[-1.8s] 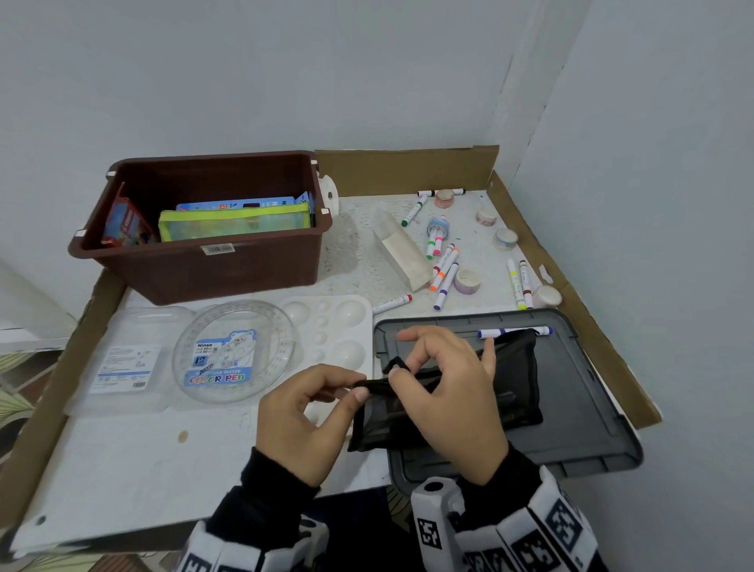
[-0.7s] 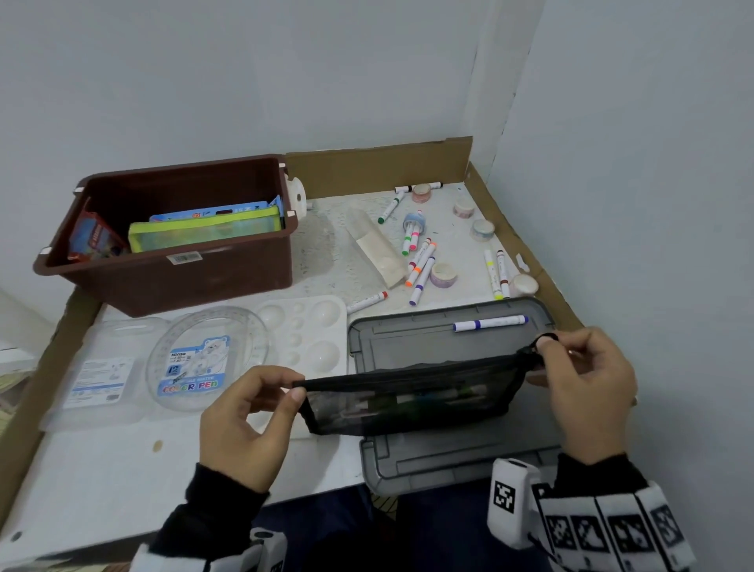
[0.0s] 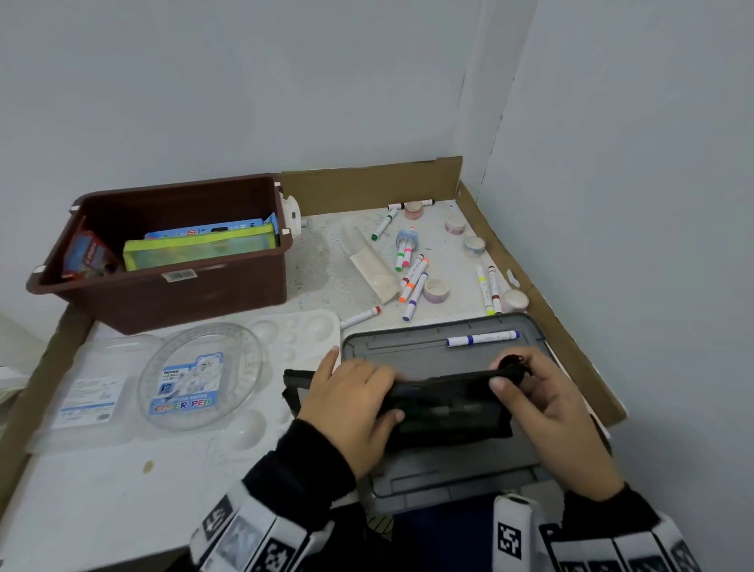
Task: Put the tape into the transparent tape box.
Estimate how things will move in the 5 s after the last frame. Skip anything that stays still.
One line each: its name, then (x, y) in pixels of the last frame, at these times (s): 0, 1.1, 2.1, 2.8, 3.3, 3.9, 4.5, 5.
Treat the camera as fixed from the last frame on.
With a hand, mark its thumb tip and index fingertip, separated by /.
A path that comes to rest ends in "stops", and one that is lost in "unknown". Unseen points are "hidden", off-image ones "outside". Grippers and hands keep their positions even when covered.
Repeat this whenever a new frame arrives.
black mesh zipper pouch: (406, 410) (148, 215) (199, 242) (178, 244) stops
transparent tape box: (370, 267) (370, 267) (370, 267) (367, 261) (392, 306) (413, 425) (407, 414) (413, 427)
left hand: (404, 404)/(407, 371) (137, 191)/(152, 194) (204, 240)/(198, 216) (244, 244)/(236, 264) (205, 244)/(217, 232) (359, 433)/(359, 427) (373, 454)/(375, 406) (374, 453)/(373, 384)
right hand: (493, 382)/(489, 375) (278, 230)/(274, 210) (280, 228)/(269, 204) (359, 284)/(361, 239) (403, 322)/(404, 283) (439, 441)/(425, 406) (456, 386)/(443, 393) (455, 384)/(441, 408)

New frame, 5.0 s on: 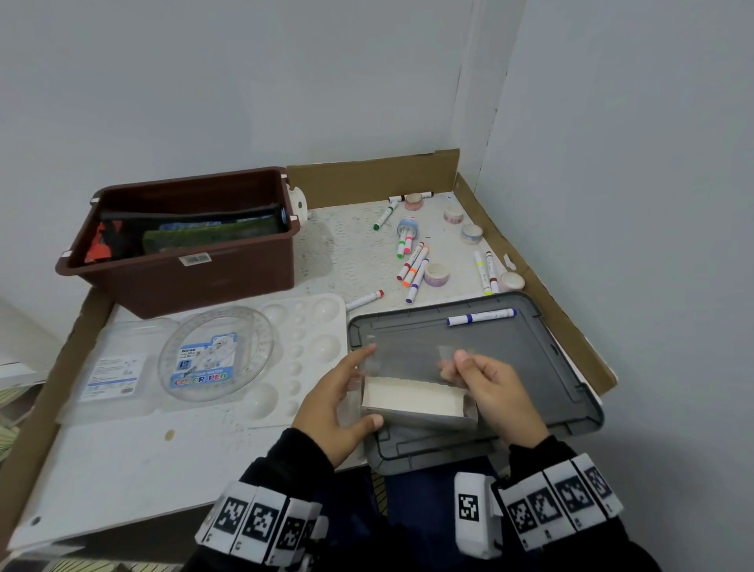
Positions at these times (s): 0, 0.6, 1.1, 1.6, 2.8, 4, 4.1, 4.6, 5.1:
transparent tape box: (416, 399) (408, 389) (411, 386) (412, 388) (399, 368) stops
pale pink tape roll: (511, 282) (511, 282) (511, 282) (511, 282) (506, 274) (436, 337) (433, 340) (430, 343) (426, 348)
left hand: (380, 417)/(378, 351) (392, 421)/(370, 352) (393, 422)/(376, 367) (393, 421)/(381, 372) (393, 405)/(366, 367) stops
right hand: (454, 354)/(441, 375) (443, 360)/(456, 331) (467, 343)/(463, 346) (470, 359)/(475, 352) (513, 262)/(518, 278) (432, 346)/(426, 325) (430, 345)/(428, 330) (427, 342)/(425, 329) (423, 349)/(420, 341)

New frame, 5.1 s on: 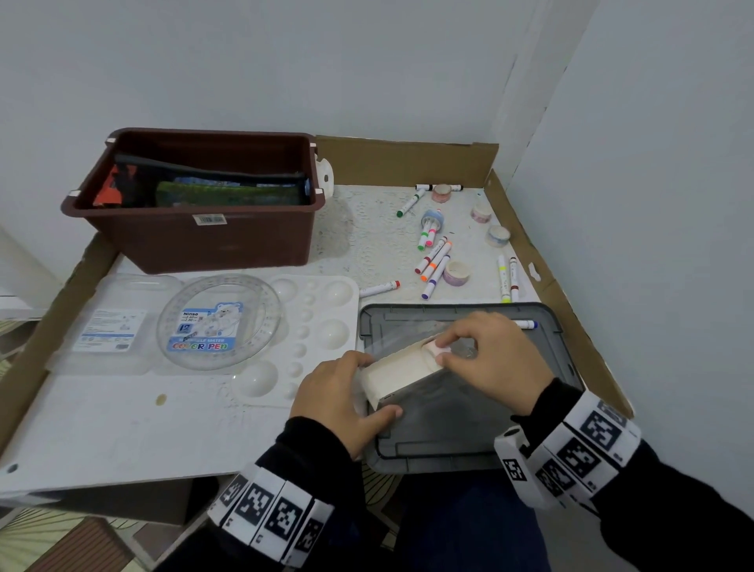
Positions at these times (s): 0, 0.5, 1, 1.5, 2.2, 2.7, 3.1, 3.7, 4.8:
transparent tape box: (408, 370) (408, 368) (410, 366) (409, 365) (406, 369) (404, 371) (404, 370) (414, 362) (417, 358)
pale pink tape roll: (439, 350) (446, 344) (444, 342) (443, 341) hidden hidden hidden (448, 338) (453, 335)
purple tape roll: (456, 272) (456, 272) (456, 272) (455, 276) (439, 330) (433, 350) (431, 350) (433, 349) (436, 346)
right hand: (437, 351)/(435, 342) (446, 340)/(448, 334) (459, 306)/(455, 311) (451, 278)/(465, 284) (430, 326)/(435, 309) (418, 353)/(431, 337) (423, 343)/(429, 340) (508, 252)/(504, 243) (493, 235)/(494, 240)

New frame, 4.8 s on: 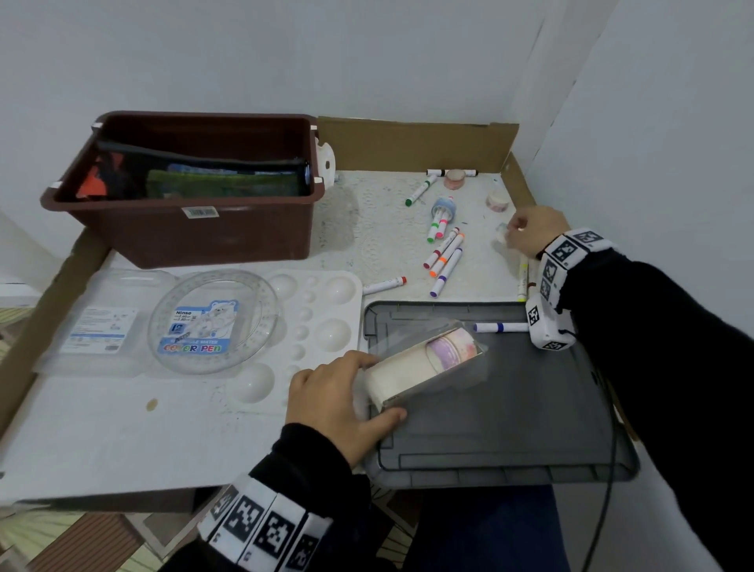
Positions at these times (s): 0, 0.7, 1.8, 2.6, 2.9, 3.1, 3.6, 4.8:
transparent tape box: (423, 366) (422, 369) (416, 369) (399, 337) (400, 337) (401, 337) (402, 340) (389, 349)
pale pink tape roll: (463, 344) hidden hidden (435, 312) (435, 312) (436, 312) (438, 315) hidden
purple tape roll: (444, 353) (449, 354) (450, 350) (420, 317) (421, 317) (421, 318) (424, 321) hidden
pale blue and cream tape roll: (505, 233) (445, 343) (426, 368) (399, 313) (398, 313) (400, 313) (408, 323) hidden
blue tape roll: (443, 210) (443, 210) (443, 210) (442, 207) (442, 204) (448, 201) (470, 186) (395, 338)
white marker with light green cap: (434, 226) (434, 226) (434, 226) (434, 226) (431, 225) (432, 226) (443, 220) (413, 275)
white marker with pink cap: (442, 226) (442, 226) (442, 226) (442, 226) (439, 226) (440, 228) (448, 225) (501, 250)
left hand: (406, 412)/(380, 364) (408, 411)/(378, 362) (405, 406)/(379, 360) (385, 380)/(355, 344) (385, 381)/(356, 344) (384, 379)/(357, 344) (387, 383)/(356, 346) (392, 387)/(354, 347)
right hand: (510, 228)/(511, 233) (442, 317)/(452, 316) (415, 360)/(436, 330) (450, 213)/(455, 193) (447, 212)/(452, 209) (453, 210)/(455, 200) (468, 197)/(474, 185) (385, 342)/(394, 330)

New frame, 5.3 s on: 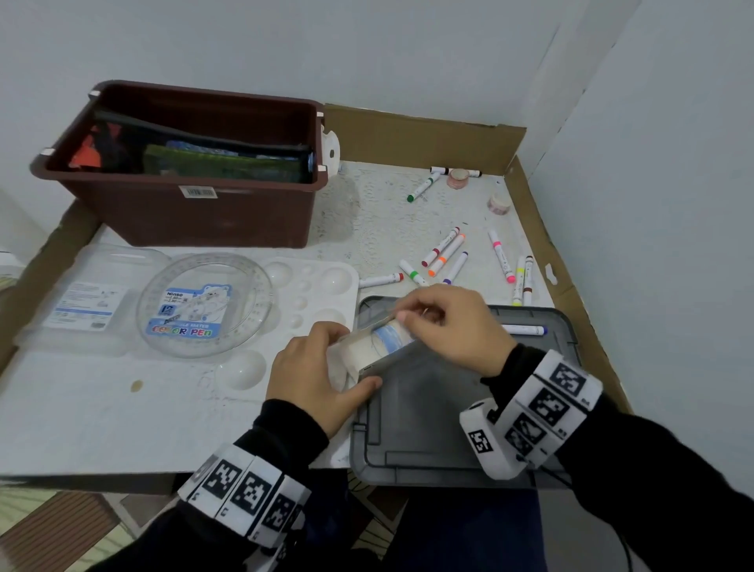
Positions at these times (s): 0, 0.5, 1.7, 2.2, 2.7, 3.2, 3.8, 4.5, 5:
transparent tape box: (385, 342) (401, 330) (393, 334) (372, 343) (379, 342) (394, 331) (398, 320) (400, 324) (400, 346)
blue tape roll: (388, 339) (391, 322) (391, 329) (389, 328) (387, 328) (386, 327) (377, 297) (386, 319) hidden
pink and white patterned tape roll: (498, 204) (498, 204) (402, 279) (376, 332) (372, 340) (369, 335) (363, 305) (371, 326) (380, 356)
salmon pink tape roll: (457, 178) (457, 178) (457, 178) (457, 178) (457, 178) (457, 178) (451, 179) (408, 212) (400, 340)
left hand: (382, 382)/(348, 339) (383, 372)/(355, 332) (389, 379)/(355, 338) (388, 379)/(349, 336) (389, 378)/(351, 334) (387, 377)/(351, 332) (380, 358)/(356, 318) (386, 369)/(357, 325) (393, 392)/(360, 339)
right hand: (400, 313)/(394, 314) (505, 217)/(500, 198) (398, 282)/(427, 295) (367, 342)/(378, 321) (360, 345)/(390, 315) (424, 226)/(436, 226) (455, 195)/(460, 193) (409, 196)/(423, 211) (393, 352)/(396, 342)

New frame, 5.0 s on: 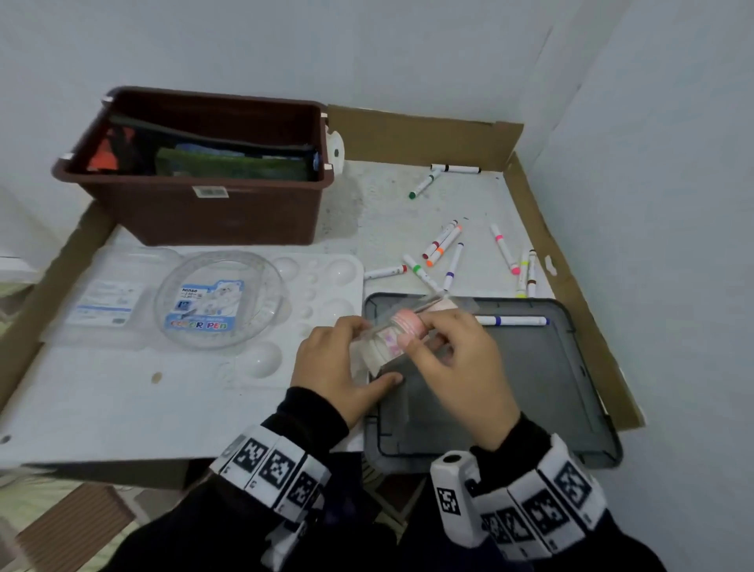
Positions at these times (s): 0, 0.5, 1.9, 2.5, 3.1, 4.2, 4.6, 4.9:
transparent tape box: (406, 334) (414, 328) (414, 333) (413, 347) (429, 371) (424, 362) stops
pale pink tape roll: (444, 304) (450, 317) (451, 321) (462, 345) (475, 372) (470, 368) stops
purple tape roll: hidden hidden (436, 326) (445, 347) (455, 372) (455, 365) stops
blue tape roll: hidden hidden hidden (413, 345) (418, 370) (421, 358) stops
pink and white patterned tape roll: (389, 341) hidden hidden (395, 349) (401, 369) (404, 355) stops
salmon pink tape roll: (408, 326) (386, 351) (370, 361) (376, 360) (383, 372) (389, 357) stops
left hand: (402, 377)/(369, 329) (396, 376)/(371, 331) (395, 377)/(371, 334) (398, 382)/(375, 334) (393, 399)/(386, 343) (383, 374)/(391, 336) (360, 376)/(384, 345) (359, 367)/(388, 345)
right hand: (401, 338)/(403, 329) (382, 362)/(394, 341) (391, 357)/(385, 350) (405, 354)/(401, 334) (496, 361)/(516, 343) (481, 374)/(472, 355) (484, 380)/(480, 346) (481, 360)/(496, 329)

